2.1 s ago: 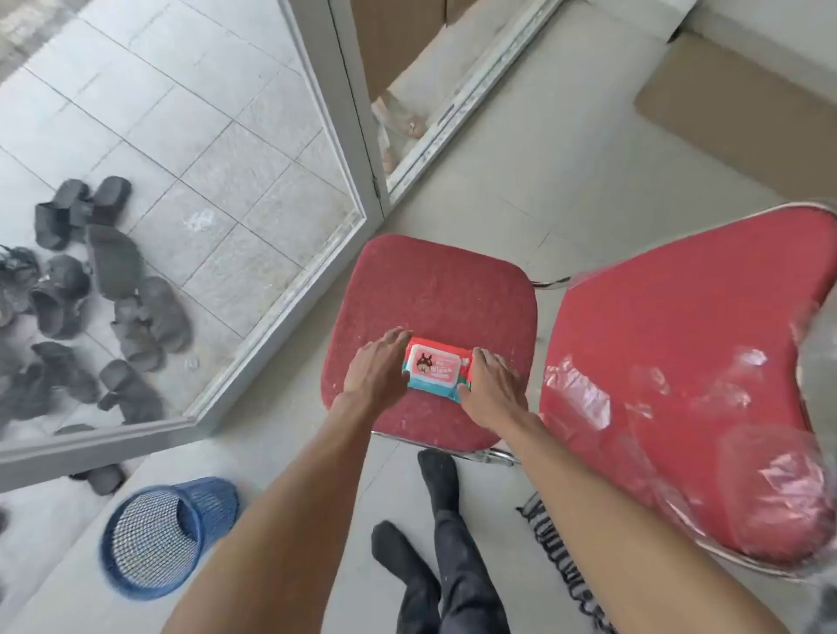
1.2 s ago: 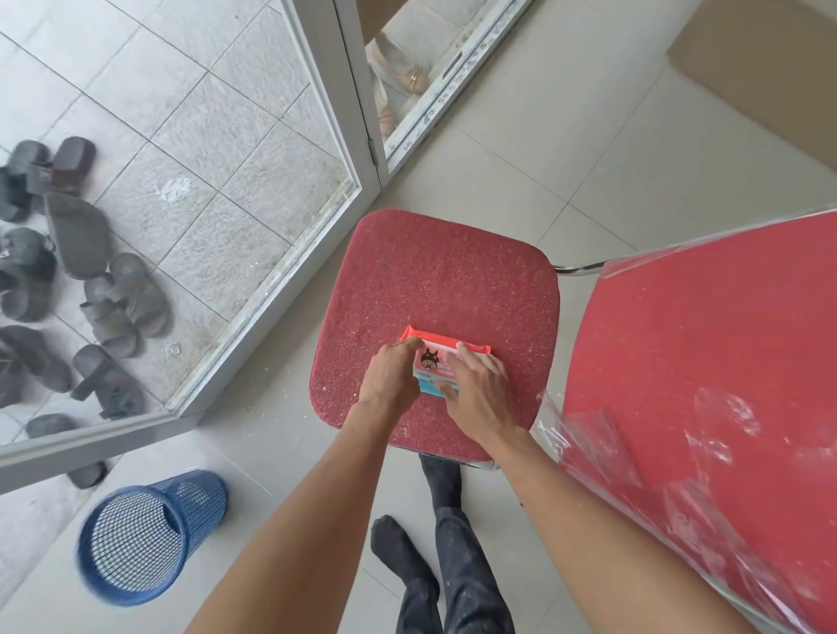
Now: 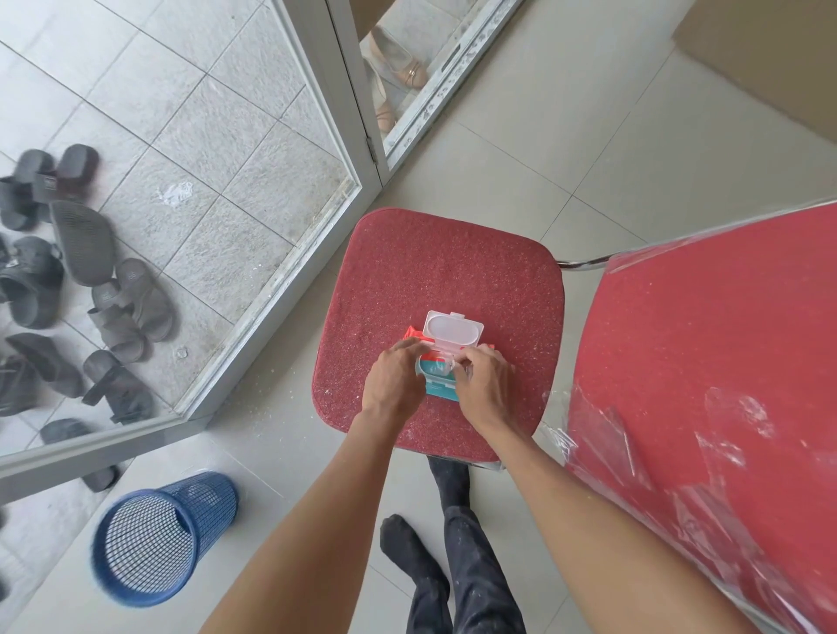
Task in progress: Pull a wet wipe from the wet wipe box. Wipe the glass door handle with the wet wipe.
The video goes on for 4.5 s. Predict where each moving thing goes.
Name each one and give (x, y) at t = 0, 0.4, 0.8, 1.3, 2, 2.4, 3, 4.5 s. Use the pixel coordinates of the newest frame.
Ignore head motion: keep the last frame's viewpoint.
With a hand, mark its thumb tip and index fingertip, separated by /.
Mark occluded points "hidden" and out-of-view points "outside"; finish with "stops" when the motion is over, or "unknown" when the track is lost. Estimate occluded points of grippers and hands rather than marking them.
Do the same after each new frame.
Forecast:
white wet wipe: (447, 362) (504, 300) (449, 312) (433, 370) (423, 401) (393, 380) hidden hidden
left hand: (411, 373)/(433, 344) (425, 384)/(445, 360) (395, 382)/(395, 360) (393, 407)/(396, 360) (395, 419)/(397, 372) (362, 401)/(363, 347) unknown
right hand: (453, 370)/(456, 365) (524, 327)/(523, 326) (471, 327)/(474, 332) (454, 382)/(458, 381) (443, 404)/(446, 383) (420, 384)/(423, 379) unknown

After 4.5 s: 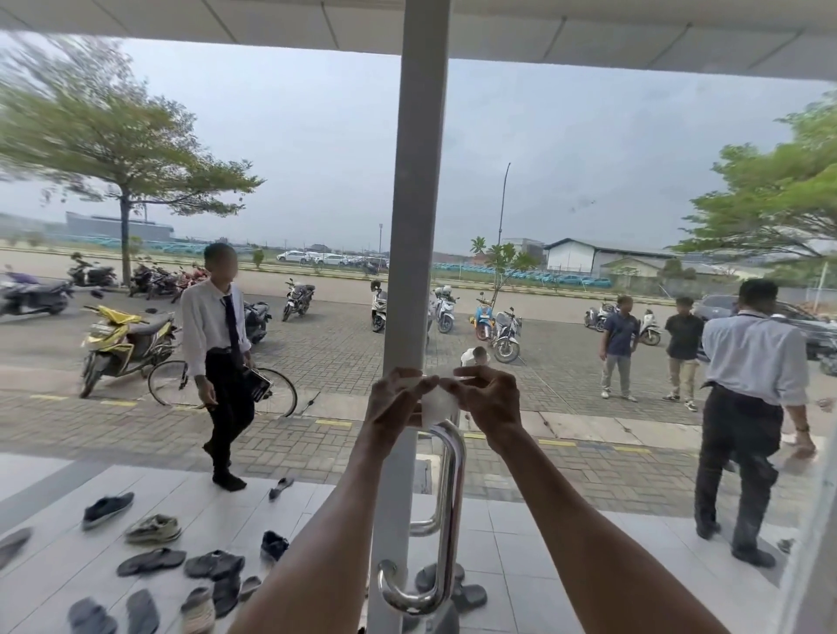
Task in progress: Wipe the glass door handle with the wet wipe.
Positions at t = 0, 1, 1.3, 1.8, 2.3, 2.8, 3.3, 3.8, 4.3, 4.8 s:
white wet wipe: (439, 403) (441, 406) (432, 405) (410, 404) (388, 403) (386, 405) (384, 410) (395, 413) stops
left hand: (441, 381)/(425, 377) (420, 394)/(424, 389) (412, 398)/(410, 393) (398, 397)/(397, 391) (367, 408)/(378, 400) (363, 401)/(385, 375) (372, 392)/(380, 370) (384, 383)/(384, 373) (393, 382)/(384, 378) (388, 388)/(383, 376)
right hand: (441, 385)/(453, 376) (451, 383)/(453, 368) (444, 386)/(445, 379) (424, 405)/(419, 399) (391, 404)/(402, 410) (396, 406)/(391, 407) (396, 415)/(389, 401) (408, 431)/(403, 409) (412, 426)/(404, 407) (406, 422)/(401, 399)

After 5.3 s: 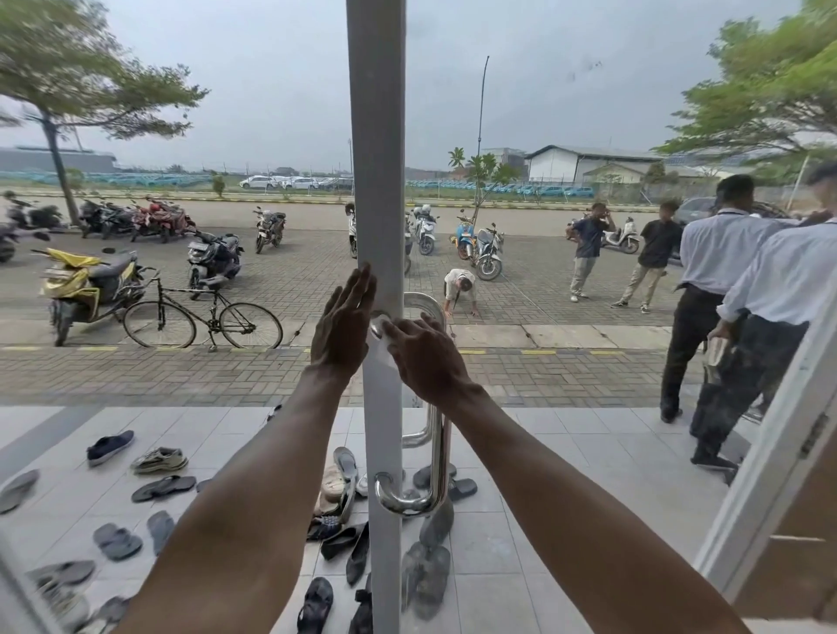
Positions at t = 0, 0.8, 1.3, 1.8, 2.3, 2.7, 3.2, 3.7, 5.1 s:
white wet wipe: (385, 337) (400, 338) (419, 346) (438, 354) (440, 366) (441, 376) (442, 373) hidden (438, 383)
left hand: (352, 330)/(367, 276) (359, 330)/(366, 279) (358, 335)/(368, 281) (366, 346)/(379, 301) (376, 347)/(386, 330) (375, 343)/(388, 326) (377, 346)/(388, 335) (368, 346)/(388, 333) (367, 344)/(387, 322)
right hand: (397, 346)/(385, 320) (409, 353)/(402, 320) (433, 344)/(426, 339) (430, 361)/(445, 361) (432, 372)/(447, 375) (432, 377)/(448, 373) (434, 375)/(447, 371) (436, 357)/(440, 352) (431, 380)/(451, 372)

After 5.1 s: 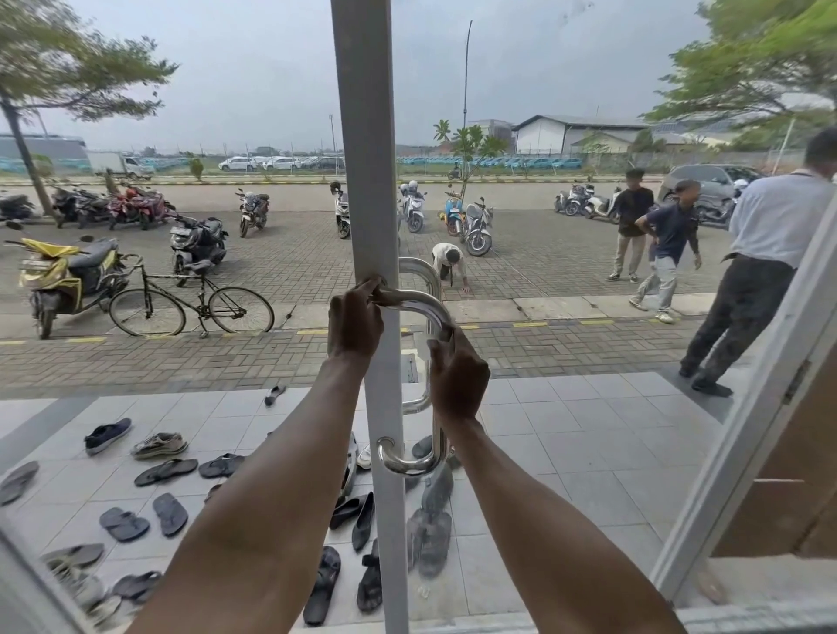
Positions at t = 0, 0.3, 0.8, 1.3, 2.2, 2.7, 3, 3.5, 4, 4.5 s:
white wet wipe: (437, 342) hidden hidden hidden (426, 340) (425, 397) (429, 365) (421, 403) (423, 335) (424, 381)
left hand: (365, 306)/(383, 284) (364, 309)/(385, 290) (367, 309)/(385, 291) (367, 310)/(385, 287) (368, 308)/(383, 289) (371, 307)/(381, 284) (370, 309)/(382, 285) (372, 308)/(380, 281) (381, 308)/(381, 280) (382, 307)/(382, 279)
right hand: (430, 340)/(449, 331) (438, 422)/(444, 428) (430, 340)/(442, 338) (430, 384)/(434, 376) (421, 352)/(433, 347) (418, 390)/(425, 389) (425, 376)/(435, 365) (415, 397)/(426, 411) (413, 327)/(425, 346) (416, 373)/(432, 387)

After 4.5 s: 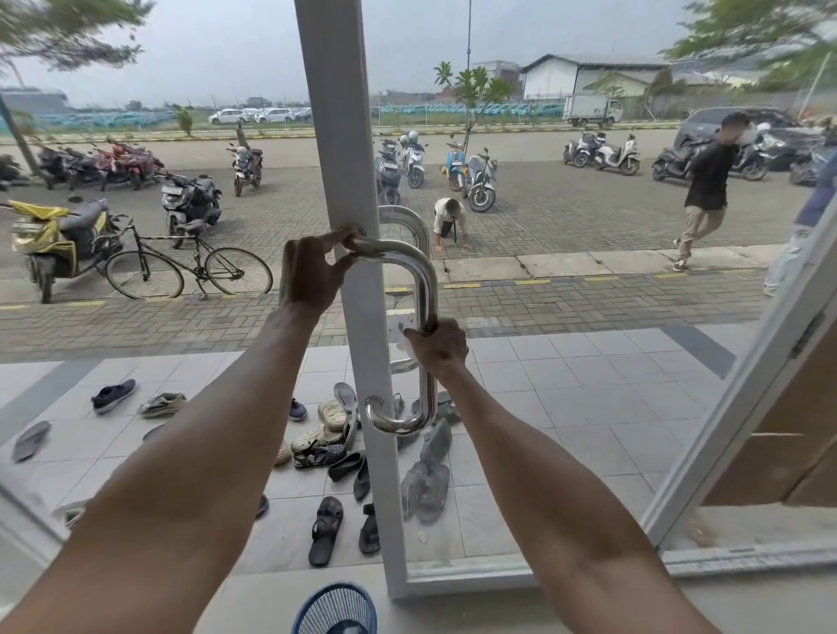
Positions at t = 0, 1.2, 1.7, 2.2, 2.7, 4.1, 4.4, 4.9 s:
white wet wipe: (408, 339) (409, 353) (398, 268) (393, 271) (401, 286) (392, 249) (387, 258) (379, 253)
left hand: (359, 259)/(358, 227) (360, 256)/(355, 227) (357, 256)/(357, 226) (345, 259)/(356, 232) (349, 265)/(357, 231) (386, 250)/(388, 236) (384, 260)/(388, 237) (367, 265)/(382, 236)
right hand: (400, 330)/(417, 345) (396, 344)/(418, 355) (388, 272)/(400, 273) (379, 280)/(399, 244) (392, 258)/(394, 241) (405, 246)/(393, 240) (407, 263)/(402, 264) (410, 318)/(419, 310)

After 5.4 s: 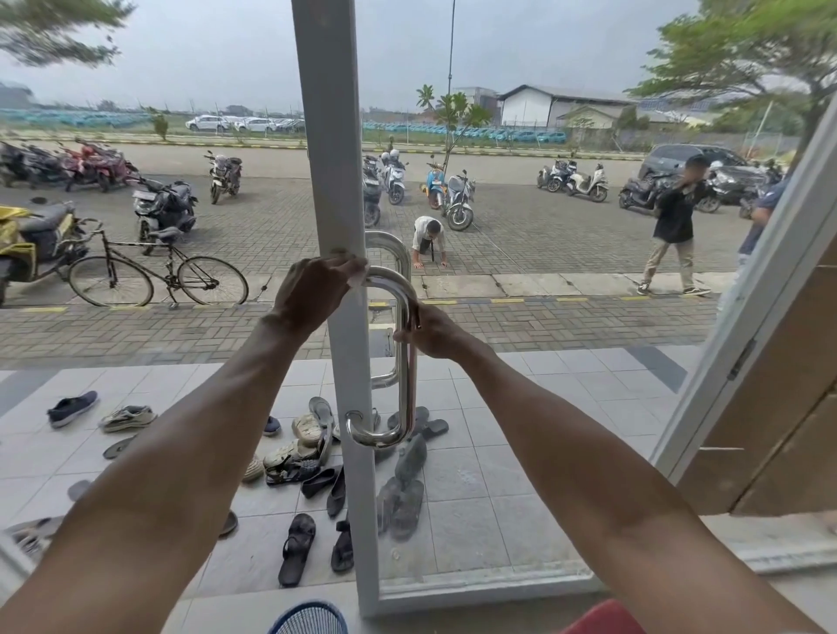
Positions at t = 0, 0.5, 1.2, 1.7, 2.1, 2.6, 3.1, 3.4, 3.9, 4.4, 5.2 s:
white wet wipe: (357, 275) (337, 262) (306, 287) (390, 272) (396, 282) (368, 289) (401, 292) (402, 294) (383, 280) (405, 359) (408, 418)
left hand: (349, 280)/(361, 268) (337, 263)/(343, 275) (334, 280)/(350, 275) (375, 334)/(392, 266) (375, 323)/(395, 246) (340, 290)/(342, 217) (306, 292)/(311, 234) (315, 315)/(331, 268) (324, 363)/(339, 311) (322, 367)/(337, 313) (336, 384)/(344, 326)
right hand: (394, 339)/(403, 330) (395, 338)/(404, 332) (395, 338)/(401, 329) (391, 338)/(396, 328) (396, 324)/(410, 290) (370, 274)/(372, 274) (386, 300)/(405, 294) (391, 310)/(407, 290) (385, 296)/(394, 268) (394, 361)/(411, 361) (404, 419)/(409, 420)

